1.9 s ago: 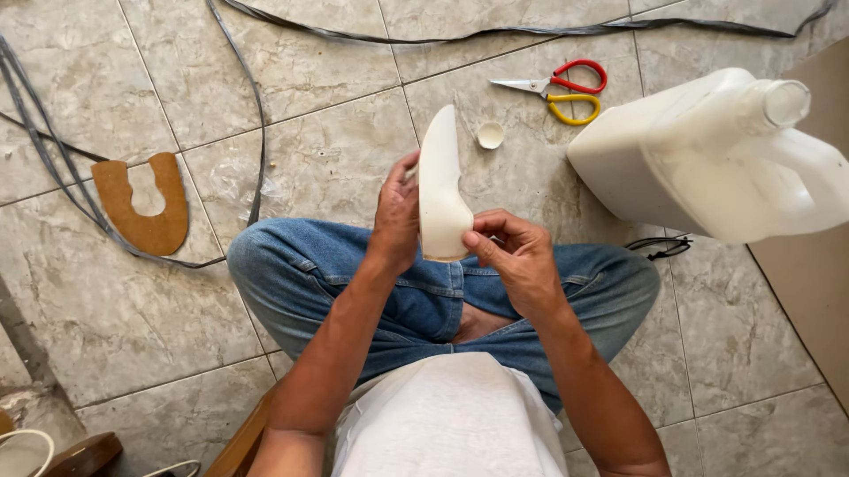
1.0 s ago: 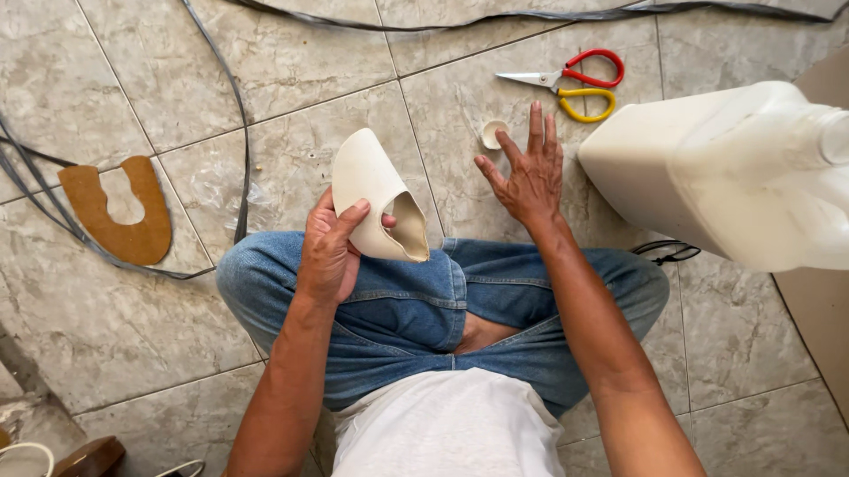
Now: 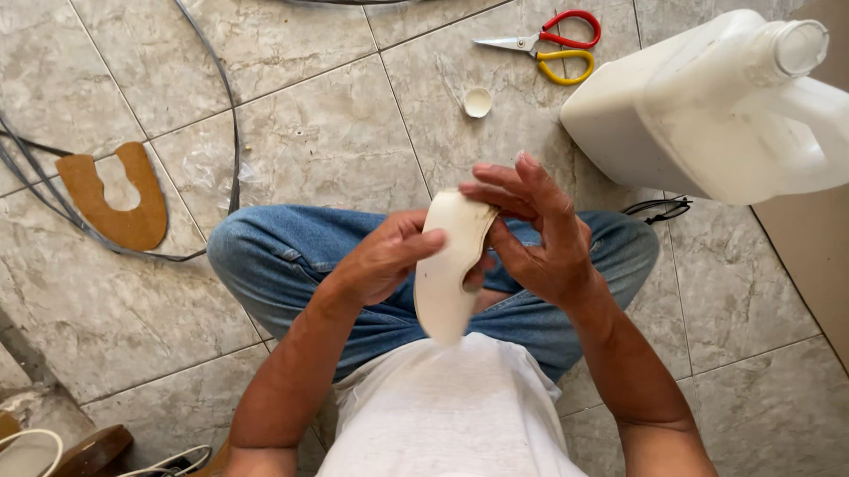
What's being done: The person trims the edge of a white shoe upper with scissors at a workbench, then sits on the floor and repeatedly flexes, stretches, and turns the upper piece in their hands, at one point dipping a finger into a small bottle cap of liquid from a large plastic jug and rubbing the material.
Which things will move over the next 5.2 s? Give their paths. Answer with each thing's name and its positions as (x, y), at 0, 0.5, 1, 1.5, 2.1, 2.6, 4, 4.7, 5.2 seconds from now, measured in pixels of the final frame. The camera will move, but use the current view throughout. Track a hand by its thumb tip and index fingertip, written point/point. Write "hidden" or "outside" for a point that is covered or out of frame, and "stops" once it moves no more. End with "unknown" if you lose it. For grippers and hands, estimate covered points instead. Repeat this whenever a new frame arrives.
white shoe upper: (450, 258) (459, 239) (434, 238) (409, 210) (438, 235) (430, 230) (440, 220) (411, 194) (399, 197)
left hand: (424, 227)/(477, 227) (448, 224)/(477, 220) (416, 230)/(446, 233) (404, 223)/(424, 214) (434, 242)/(455, 239) (424, 239)/(444, 232) (438, 230)/(440, 205) (414, 235)/(407, 180) (402, 217)/(357, 145)
right hand: (491, 214)/(527, 151) (525, 247)/(514, 228) (535, 176)/(536, 145) (476, 124)/(482, 106) (499, 267)/(478, 245) (510, 225)/(503, 199) (495, 266)/(475, 252) (509, 168)/(513, 137) (500, 128)/(493, 112)

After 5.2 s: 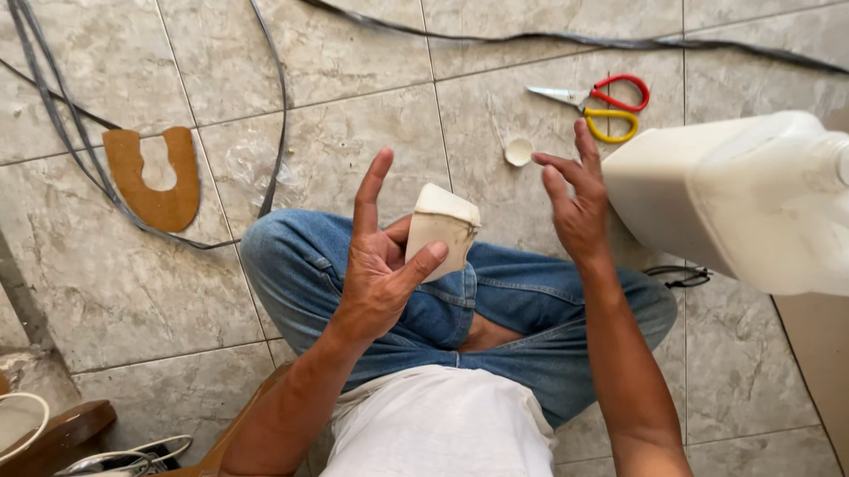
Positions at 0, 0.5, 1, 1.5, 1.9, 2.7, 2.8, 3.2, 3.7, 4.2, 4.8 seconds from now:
white shoe upper: (442, 231) (471, 279) (468, 290) (470, 293) (441, 277) (467, 282) (465, 285) (447, 280) (437, 257) (482, 297) (467, 289)
left hand: (442, 252)/(409, 174) (474, 288)/(470, 219) (474, 279)/(468, 215) (482, 296)/(483, 231) (449, 277)/(450, 220) (469, 296)/(475, 226) (469, 302)/(476, 232) (448, 292)/(451, 231) (441, 283)/(438, 220) (479, 326)/(487, 248) (467, 313)/(472, 246)
right hand: (541, 174)/(536, 157) (536, 291)/(519, 270) (512, 326)/(519, 302) (529, 276)/(525, 249) (555, 220)/(566, 191) (528, 288)/(507, 266) (533, 286)/(511, 270) (565, 235)/(562, 211) (531, 173)/(526, 157) (592, 325)/(524, 270) (581, 306)/(552, 250)

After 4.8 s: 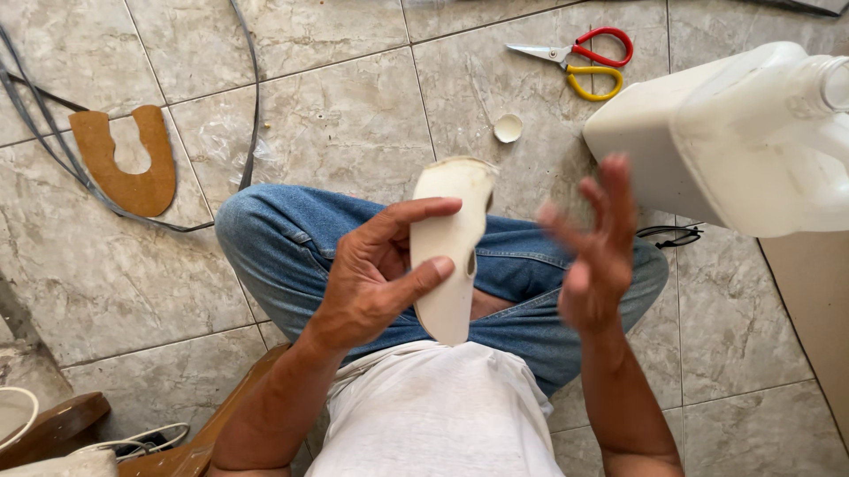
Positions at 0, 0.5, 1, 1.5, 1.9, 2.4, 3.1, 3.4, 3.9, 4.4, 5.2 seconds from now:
white shoe upper: (448, 245) (419, 219) (469, 245) (452, 242) (429, 236) (461, 238) (433, 239) (422, 235) (462, 233) (465, 242) (351, 185)
left hand: (449, 269)/(451, 202) (428, 253)/(419, 179) (468, 284)/(470, 200) (453, 270)/(453, 200) (428, 255)/(425, 197) (462, 279)/(455, 191) (442, 268)/(435, 196) (429, 256)/(425, 193) (465, 269)/(456, 187) (465, 273)/(465, 200) (361, 223)/(349, 176)
right hand: (566, 258)/(536, 206) (520, 141)/(514, 126) (579, 289)/(517, 210) (554, 289)/(528, 224) (495, 146)/(508, 125) (604, 262)/(514, 214) (534, 189)/(540, 158) (498, 149)/(510, 129) (564, 281)/(492, 227) (532, 322)/(499, 253) (455, 173)/(469, 136)

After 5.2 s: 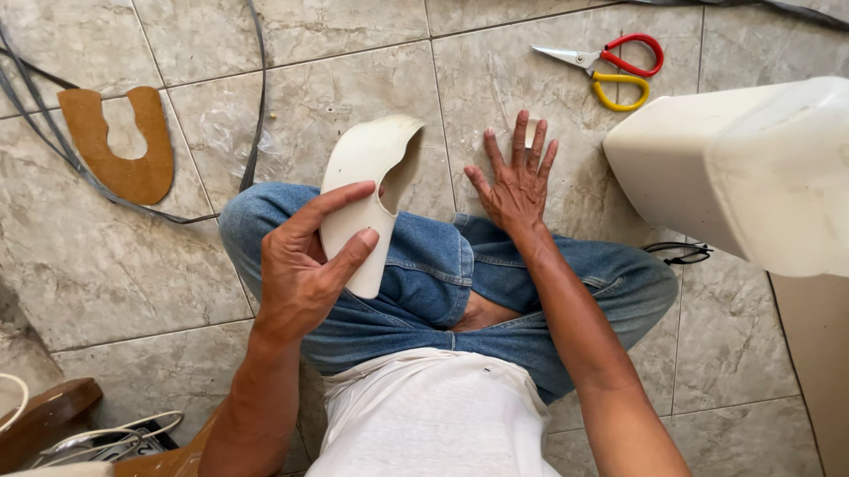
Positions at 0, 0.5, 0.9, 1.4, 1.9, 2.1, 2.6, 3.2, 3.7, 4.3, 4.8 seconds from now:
white shoe upper: (365, 196) (407, 223) (431, 239) (407, 223) (469, 249) (469, 260) (428, 220) (451, 246) (464, 265) (436, 241) (450, 237)
left hand: (374, 237)/(364, 186) (410, 252)/(403, 192) (426, 266)/(424, 206) (410, 256)/(394, 185) (468, 286)/(466, 206) (473, 297)/(474, 215) (425, 267)/(434, 224) (440, 264)/(444, 216) (464, 286)/(472, 234) (434, 267)/(441, 222) (439, 266)/(442, 209)
right hand: (465, 173)/(482, 135) (536, 264)/(491, 202) (499, 276)/(495, 203) (525, 148)/(532, 129) (599, 303)/(515, 230) (556, 345)/(507, 248) (529, 170)/(546, 143) (644, 216)/(565, 184) (553, 334)/(507, 244) (529, 176)/(545, 150) (603, 220)/(540, 193)

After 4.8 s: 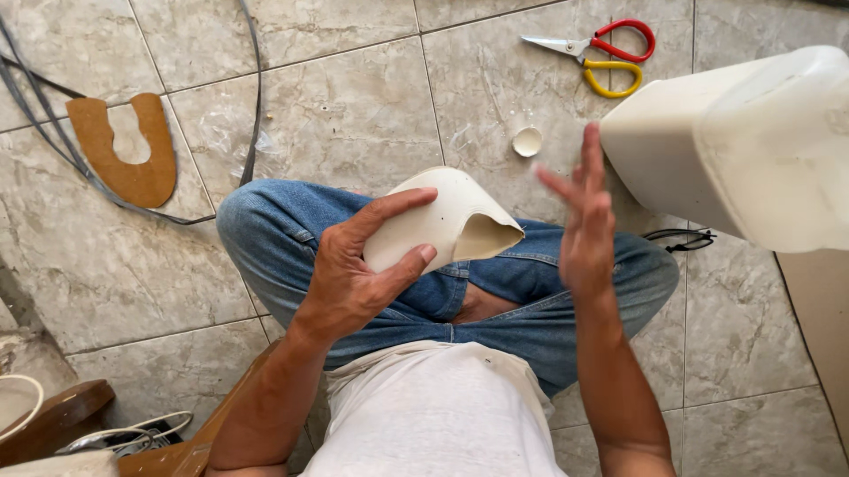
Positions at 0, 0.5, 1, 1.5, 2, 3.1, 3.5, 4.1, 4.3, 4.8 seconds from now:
white shoe upper: (439, 223) (452, 241) (394, 217) (430, 214) (445, 232) (423, 214) (446, 228) (424, 216) (403, 205) (426, 201)
left hand: (429, 252)/(429, 195) (449, 271)/(452, 212) (391, 238)/(391, 199) (425, 244)/(419, 193) (448, 263)/(448, 208) (422, 247)/(415, 182) (447, 264)/(448, 199) (427, 249)/(426, 198) (408, 243)/(406, 197) (431, 244)/(423, 175)
right hand: (595, 203)/(533, 181) (534, 314)/(487, 230) (510, 166)/(527, 142) (610, 205)/(549, 181) (558, 288)/(494, 221) (563, 168)/(535, 153) (556, 293)/(483, 226) (537, 181)/(549, 152) (515, 170)/(527, 141) (556, 157)/(556, 128)

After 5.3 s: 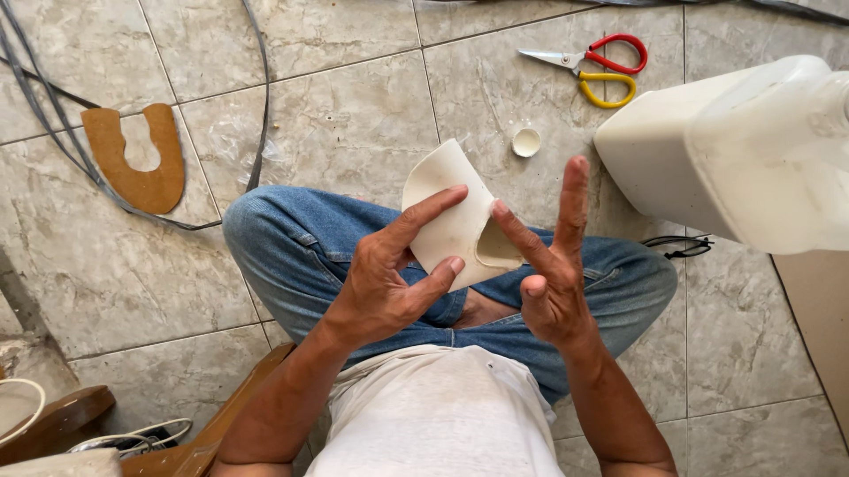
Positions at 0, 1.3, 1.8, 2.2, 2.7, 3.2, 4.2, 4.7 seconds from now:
white shoe upper: (450, 219) (454, 218) (412, 203) (416, 206) (451, 213) (460, 221) (436, 216) (450, 227)
left hand: (460, 265)/(459, 191) (453, 266)/(454, 193) (417, 250)/(408, 184) (418, 250)/(411, 188) (454, 267)/(446, 186) (462, 276)/(457, 196) (440, 263)/(436, 190) (451, 272)/(451, 200)
right hand: (532, 284)/(488, 209) (540, 285)/(481, 220) (518, 169)/(528, 145) (533, 152)/(540, 131) (589, 260)/(501, 228) (525, 308)/(474, 243) (547, 193)/(519, 171) (531, 273)/(503, 227)

